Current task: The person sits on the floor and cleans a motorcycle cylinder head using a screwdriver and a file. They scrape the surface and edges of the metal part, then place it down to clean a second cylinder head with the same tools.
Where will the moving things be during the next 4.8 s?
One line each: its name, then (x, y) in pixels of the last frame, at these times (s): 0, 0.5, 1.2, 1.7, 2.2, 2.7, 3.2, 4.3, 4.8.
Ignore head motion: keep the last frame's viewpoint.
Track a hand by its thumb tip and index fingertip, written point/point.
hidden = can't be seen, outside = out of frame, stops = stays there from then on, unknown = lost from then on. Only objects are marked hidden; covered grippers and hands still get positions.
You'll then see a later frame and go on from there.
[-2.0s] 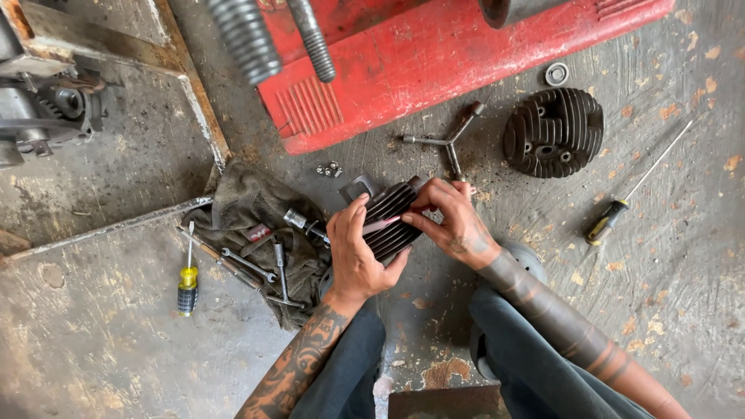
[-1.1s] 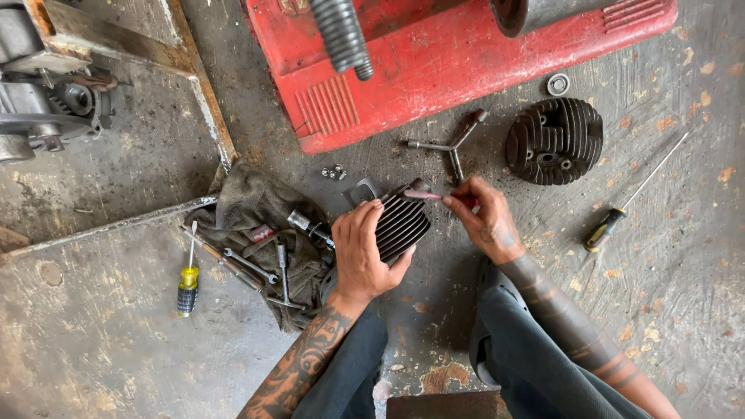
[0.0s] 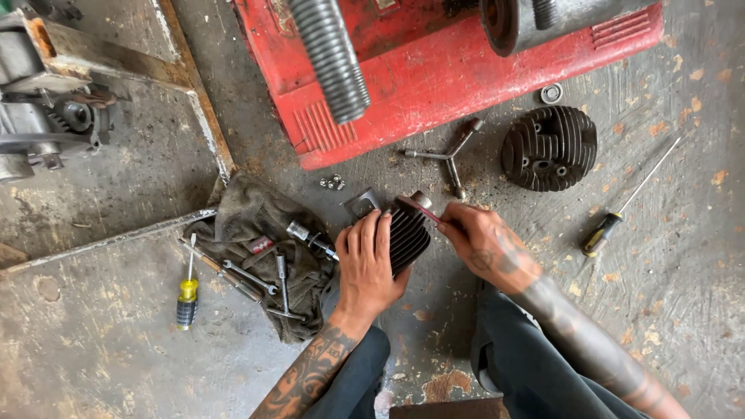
dark finned engine cylinder block: (398, 236) (400, 235) (395, 231) (390, 217) (393, 219) (401, 226) (402, 231) (401, 228) (385, 225)
small red-handled brush: (431, 216) (438, 216) (426, 205) (438, 214) (465, 194) (459, 227) (475, 212) (459, 213) (494, 232)
left hand: (407, 258)/(389, 212) (409, 259)/(390, 211) (410, 253)/(382, 205) (405, 237)/(369, 187) (405, 246)/(375, 190) (411, 244)/(404, 193) (402, 226)/(406, 194) (381, 198)/(389, 179) (334, 202)/(363, 186)
right hand: (444, 229)/(445, 229) (448, 231)/(449, 229) (435, 220)/(435, 216) (447, 228)/(445, 225) (474, 205)/(474, 201) (461, 236)/(459, 227) (476, 222)/(471, 215) (455, 218)/(452, 207) (507, 247)/(499, 226)

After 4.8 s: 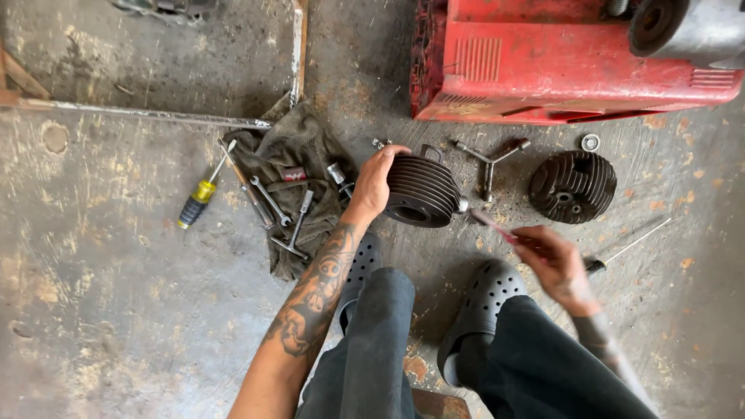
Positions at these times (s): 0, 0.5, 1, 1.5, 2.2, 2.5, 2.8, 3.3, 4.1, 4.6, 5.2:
dark finned engine cylinder block: (421, 191) (419, 191) (423, 194) (430, 193) (435, 193) (432, 191) (431, 193) (440, 203) stops
small red-handled brush: (506, 235) (482, 232) (451, 214) (450, 210) (536, 229) (484, 212) (470, 199) (490, 207) (495, 225) (482, 226) (467, 269)
left hand: (389, 151)/(415, 151) (389, 155)/(412, 157) (396, 156)/(412, 159) (400, 157)/(416, 161) (399, 164)/(415, 156) (395, 191)/(395, 159) (399, 192)/(397, 165) (439, 168)/(419, 166) (412, 170)/(410, 163) stops
right hand: (513, 251)/(512, 231) (489, 243)/(485, 235) (465, 227)/(456, 218) (467, 222)/(460, 215) (536, 246)/(532, 234) (464, 226)/(478, 218) (435, 224)/(463, 185) (461, 200)/(467, 210) (502, 237)/(502, 233) (491, 246)/(492, 245) (481, 277)/(480, 269)

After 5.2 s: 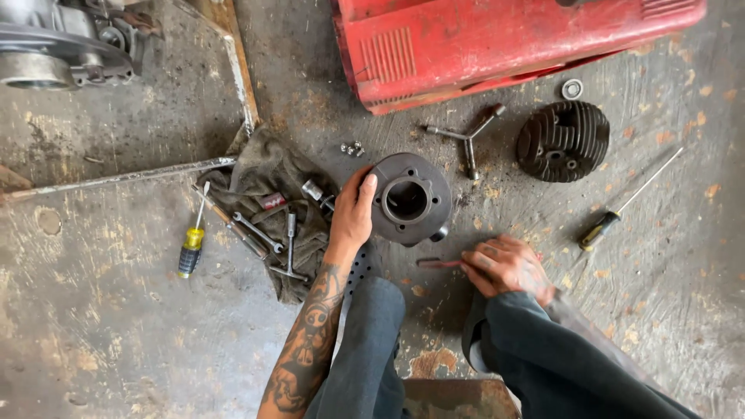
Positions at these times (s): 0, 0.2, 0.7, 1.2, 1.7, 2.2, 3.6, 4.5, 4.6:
dark finned engine cylinder block: (409, 199) (423, 218) (423, 218) (423, 218) (423, 218) (423, 218) (419, 191) stops
small red-handled brush: (452, 264) (463, 289) outside outside outside (495, 360) (455, 206) (467, 196) (449, 215)
left hand: (373, 182)/(375, 172) (381, 184)/(348, 157) (324, 269)/(309, 194) unknown
right hand: (466, 271)/(465, 263) (482, 288)/(480, 278) outside outside outside (527, 397)/(509, 369) (468, 203)/(473, 197) (474, 190)/(499, 181) (446, 217)/(468, 206)

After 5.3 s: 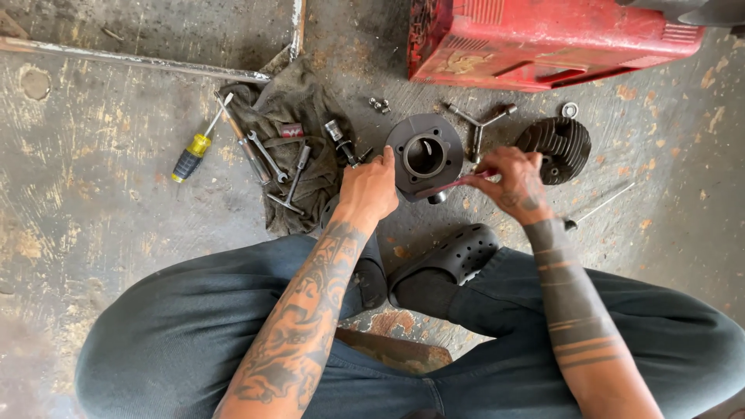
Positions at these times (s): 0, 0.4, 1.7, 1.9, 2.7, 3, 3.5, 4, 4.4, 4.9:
dark finned engine cylinder block: (425, 156) (420, 154) (422, 157) (423, 156) (423, 155) (424, 155) (427, 158) (447, 173) (454, 186) (442, 183)
small red-handled brush: (456, 183) (457, 180) (455, 180) (470, 168) (479, 164) (476, 164) (482, 151) (484, 150) (474, 157) (468, 155)
right hand: (470, 175)/(484, 171) (462, 179)/(479, 173) (459, 176)/(477, 174) (483, 167)/(501, 162) (490, 163)/(509, 161) (483, 163)/(500, 159) (494, 150)/(508, 153) (499, 154)/(510, 157) (491, 163)/(501, 161) (485, 163)/(495, 161)

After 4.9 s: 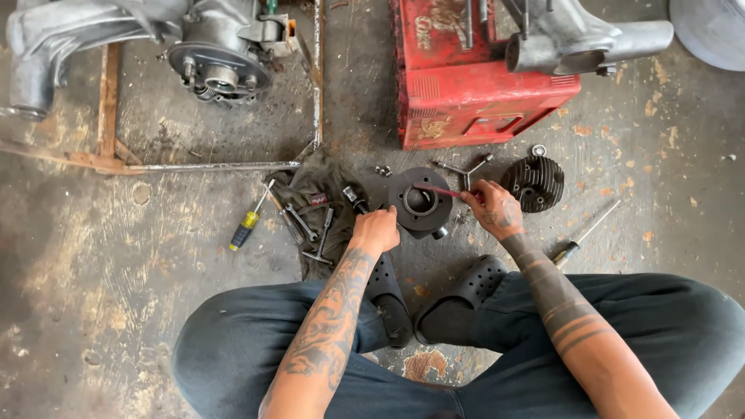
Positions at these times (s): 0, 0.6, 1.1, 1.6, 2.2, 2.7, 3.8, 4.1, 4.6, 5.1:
small red-handled brush: (449, 193) (446, 186) (432, 206) (442, 208) (449, 213) (468, 206) (475, 208) (482, 204) (458, 208) (458, 202)
left hand: (391, 230)/(391, 209) (389, 227)/(390, 207) (381, 223)/(377, 197) (385, 228)/(383, 202) (385, 228)/(385, 201) (383, 229)/(382, 201) (382, 228)/(382, 201) (381, 227)/(381, 204) stops
right hand: (463, 195)/(473, 194) (458, 193)/(469, 194) (445, 209)/(453, 205) (455, 208)/(464, 201) (458, 212)/(466, 206) (481, 206)/(490, 201) (486, 207)/(496, 202) (497, 203)/(510, 200) (476, 206)/(485, 201) (476, 203)/(484, 198)

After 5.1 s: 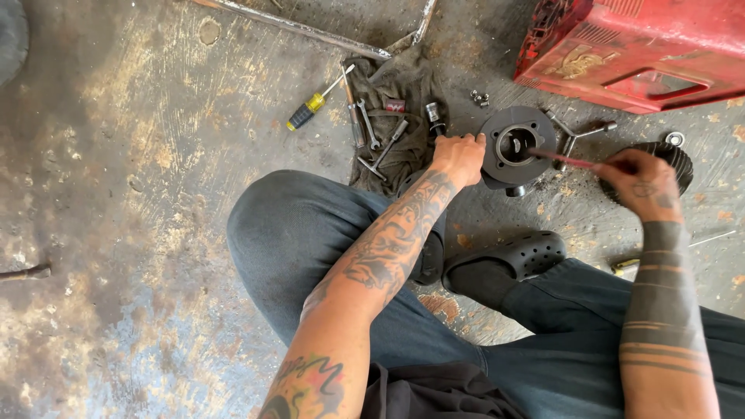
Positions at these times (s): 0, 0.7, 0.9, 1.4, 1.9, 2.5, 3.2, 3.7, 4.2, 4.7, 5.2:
dark finned engine cylinder block: (517, 145) (533, 142) stops
small red-handled brush: (572, 162) (572, 154) (573, 156) (589, 161) (606, 163) (571, 172) (545, 175) (550, 170) (551, 151) (554, 151) (525, 150)
left hand: (471, 169)/(475, 139) outside (336, 62)/(334, 63) (425, 150)/(422, 147) (369, 117)/(370, 117) (509, 112)/(516, 91) (470, 181)/(487, 154) (468, 175)/(484, 149) (469, 179)/(482, 151) (470, 179)/(491, 149) (468, 178)/(491, 148)
right hand: (596, 170)/(608, 168) (597, 166)/(607, 163) (597, 169)/(604, 165) (613, 172)/(620, 171) (629, 176)/(638, 175) (587, 180)/(592, 178) (567, 181)/(573, 176) (565, 176)/(573, 171) (571, 161)/(580, 157) (567, 156)/(573, 157) (539, 164)/(545, 167)

